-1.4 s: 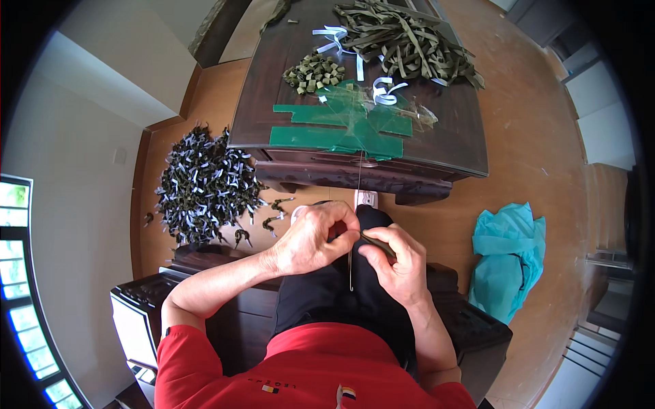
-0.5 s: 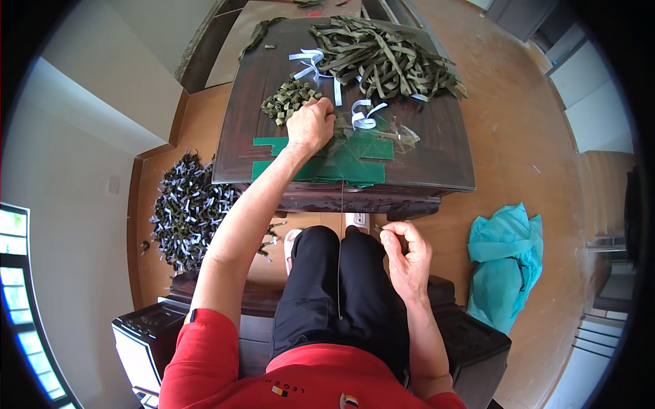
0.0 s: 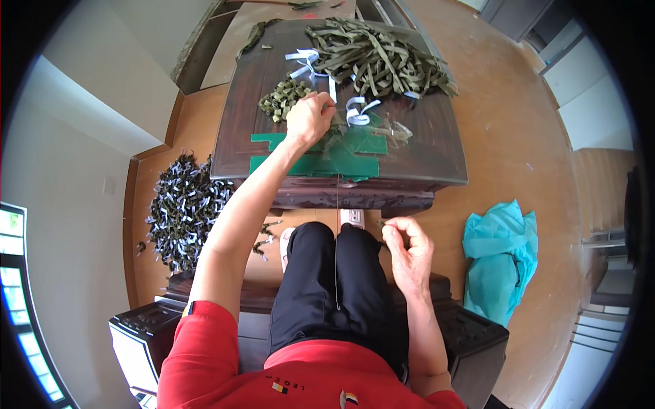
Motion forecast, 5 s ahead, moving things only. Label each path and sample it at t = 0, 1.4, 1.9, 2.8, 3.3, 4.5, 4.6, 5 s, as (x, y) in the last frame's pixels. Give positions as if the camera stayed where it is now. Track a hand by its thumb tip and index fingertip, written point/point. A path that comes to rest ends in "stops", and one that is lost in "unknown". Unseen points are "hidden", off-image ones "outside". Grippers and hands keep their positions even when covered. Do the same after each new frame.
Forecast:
long olive fabric tube: (394, 232) (373, 332) (344, 350) (324, 344) (328, 336) (339, 288) (345, 281) (336, 265)
small olive fabric ring: hidden (353, 326) (341, 348) (323, 340) (327, 330) hidden hidden hidden
left hand: (331, 118)/(330, 113) (355, 332)/(357, 327) (333, 350)/(336, 349) (321, 347)/(319, 343) (327, 334)/(326, 332) (332, 253)/(333, 255) (336, 231)/(336, 234) (324, 187)/(321, 193)
right hand: (386, 231)/(385, 228) (364, 333)/(363, 327) (344, 358)/(344, 350) (325, 348)/(326, 346) (332, 331)/(331, 326) (343, 278)/(340, 282) (341, 256)/(339, 260) (326, 258)/(332, 271)

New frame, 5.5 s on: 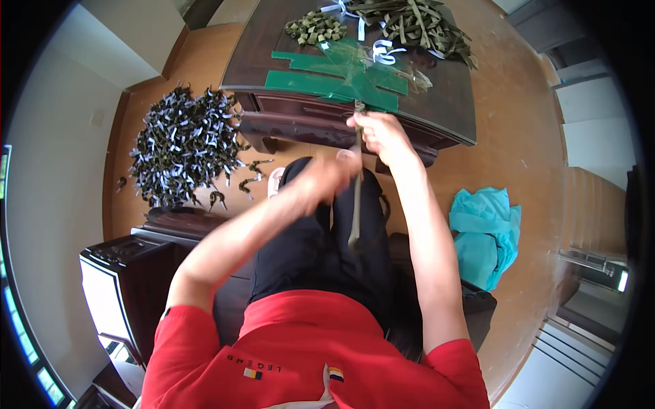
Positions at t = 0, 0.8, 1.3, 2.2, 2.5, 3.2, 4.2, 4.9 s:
long olive fabric tube: (357, 179) (347, 191) (353, 148) (353, 114) (347, 127) (345, 155) (365, 156) (363, 205)
white elastic strip: (380, 45) (380, 45) (380, 45) (390, 27) (404, 23) (368, 199) (358, 249) (352, 267)
left hand: (356, 162)/(353, 181) (355, 150)/(357, 173) (353, 197)/(355, 214) (348, 148)/(350, 154) (339, 172)/(343, 172) (346, 199)/(344, 199) (359, 194)/(359, 202) (347, 263)/(344, 265)
right hand: (360, 116)/(354, 123) (348, 176)/(342, 191) (353, 160)/(357, 173) (394, 27)/(394, 24) (415, 12)/(413, 9) (367, 206)/(365, 203) (358, 237)/(358, 243) (356, 269)/(354, 270)

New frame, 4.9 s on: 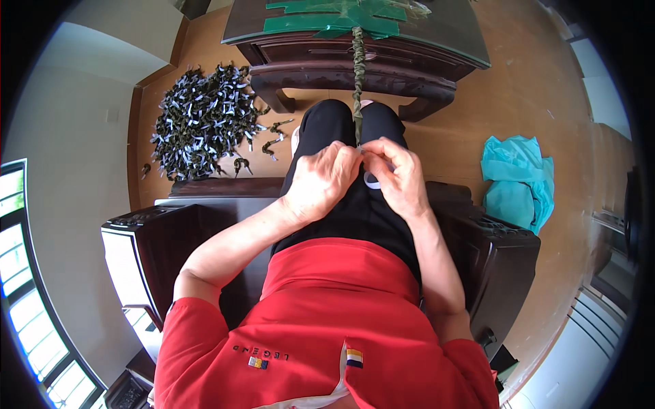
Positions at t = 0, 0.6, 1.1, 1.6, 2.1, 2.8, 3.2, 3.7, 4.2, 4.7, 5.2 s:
long olive fabric tube: (358, 87) (363, 86) (363, 87) (370, 98) (391, 193) (402, 274) (402, 275) (368, 254) (335, 217) (296, 190) (298, 182)
white elastic strip: (369, 180) (374, 176) (372, 175) (377, 199) hidden hidden hidden (368, 235) (319, 169) (279, 162) (264, 146)
left hand: (354, 156)/(350, 157) (366, 142)/(363, 155) (369, 138)/(367, 146) (378, 155)/(376, 160) (398, 285)/(388, 291) (416, 245)/(417, 258) (406, 185)/(411, 208) (363, 267)/(371, 274) (334, 166)/(343, 178) (305, 158)/(310, 168) (305, 143)/(309, 148)
right hand: (365, 161)/(363, 163) (373, 159)/(373, 160) (371, 161)/(371, 161) (377, 173)/(376, 173) (402, 290)/(394, 295) (400, 342)/(397, 348) (398, 342)/(398, 347) (374, 256)/(370, 264) (354, 215)/(357, 222) (321, 144)/(327, 151) (304, 122)/(296, 128)

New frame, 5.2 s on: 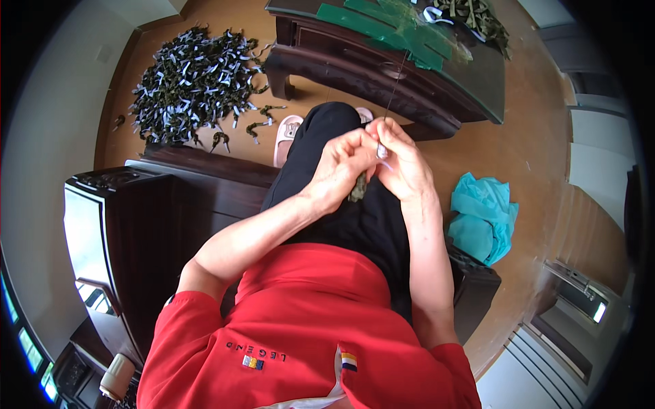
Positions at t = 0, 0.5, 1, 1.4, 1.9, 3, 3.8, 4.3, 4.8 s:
long olive fabric tube: (358, 188) (359, 223) hidden hidden hidden hidden hidden hidden hidden
white elastic strip: (382, 151) (389, 196) (388, 220) (413, 143) hidden hidden hidden hidden hidden
long olive fabric tube: hidden hidden hidden hidden (495, 13) (589, 212) (503, 175) (484, 125) (448, 55)
left hand: (379, 152)/(380, 158) (388, 186)/(389, 193) (376, 220)/(371, 220) (374, 114)/(385, 116) outside (564, 120)/(559, 138) (497, 171)/(503, 173) (468, 123)/(479, 122) (438, 47)/(440, 49)
right hand: (385, 131)/(372, 133) (389, 206)/(396, 176) (396, 215)/(403, 218) (439, 156)/(440, 161) (496, 19)/(496, 19) (583, 369)/(580, 365) (501, 177)/(499, 181) (486, 130)/(489, 132) (452, 64)/(455, 60)

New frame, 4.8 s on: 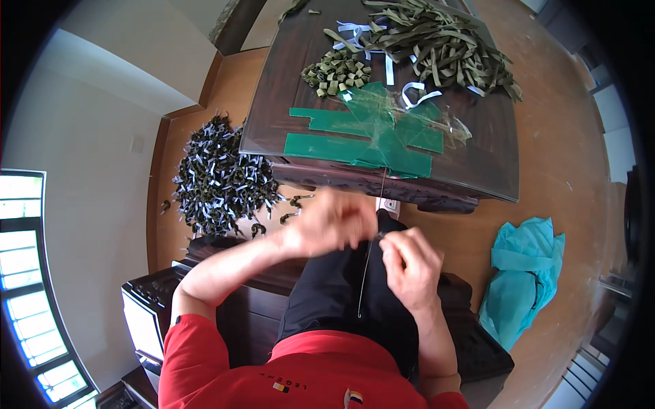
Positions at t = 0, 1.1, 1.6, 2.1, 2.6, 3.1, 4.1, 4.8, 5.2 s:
long olive fabric tube: (381, 236) (401, 272) (401, 249) (406, 293) (396, 343) (383, 342) (363, 361) (340, 384) (342, 374)
small olive fabric ring: hidden hidden hidden (383, 276) (375, 329) (375, 340) (358, 360) (340, 381) (341, 372)
left hand: (368, 228)/(370, 231) (326, 132)/(320, 128) (341, 116)/(336, 114) (375, 280)/(374, 267) (363, 334)/(369, 324) (368, 344)/(376, 333) (347, 362)/(351, 361) (329, 382)/(332, 382) (333, 375)/(335, 373)
right hand: (387, 245)/(389, 242) (401, 282)/(400, 280) (399, 254)/(400, 252) (409, 300)/(412, 301) (390, 342)/(388, 344) (395, 343)/(390, 345) (370, 369)/(371, 366) (342, 383)/(342, 385) (348, 375)/(345, 376)

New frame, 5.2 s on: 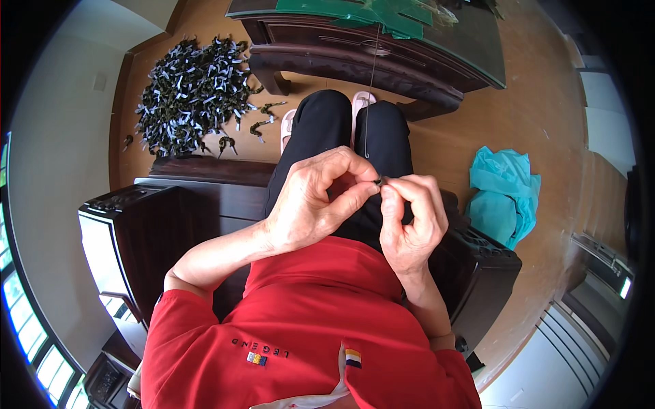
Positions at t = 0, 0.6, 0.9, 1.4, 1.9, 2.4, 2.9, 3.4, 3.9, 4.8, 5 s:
long olive fabric tube: (380, 185) (365, 176) (374, 177) (372, 166) (374, 112) (375, 93) (382, 103) (384, 48) (381, 19) (376, 32) (380, 37)
small olive fabric ring: (378, 182) (363, 171) (360, 162) (363, 144) hidden hidden hidden hidden hidden hidden hidden
white elastic strip: outside outside outside outside outside outside outside outside outside (372, 140) (363, 148)
left hand: (366, 194)/(369, 186) (357, 178)/(360, 169) (357, 172)/(357, 167) (359, 150)/(360, 150) (381, 22)/(379, 25) (384, 93)/(383, 120) (391, 107)/(387, 127) (393, 109)/(392, 136) (383, 51)/(385, 64) (374, 67)/(380, 79) (376, 70)/(382, 83)
right hand: (388, 189)/(387, 185) (366, 182)/(364, 178) (378, 126)/(372, 131) (361, 119)/(355, 126) (417, 82)/(404, 88) (378, 22)/(373, 35) (382, 52)/(373, 62) (385, 63)/(375, 74) outside (389, 106)/(383, 103) (378, 122)/(375, 122)

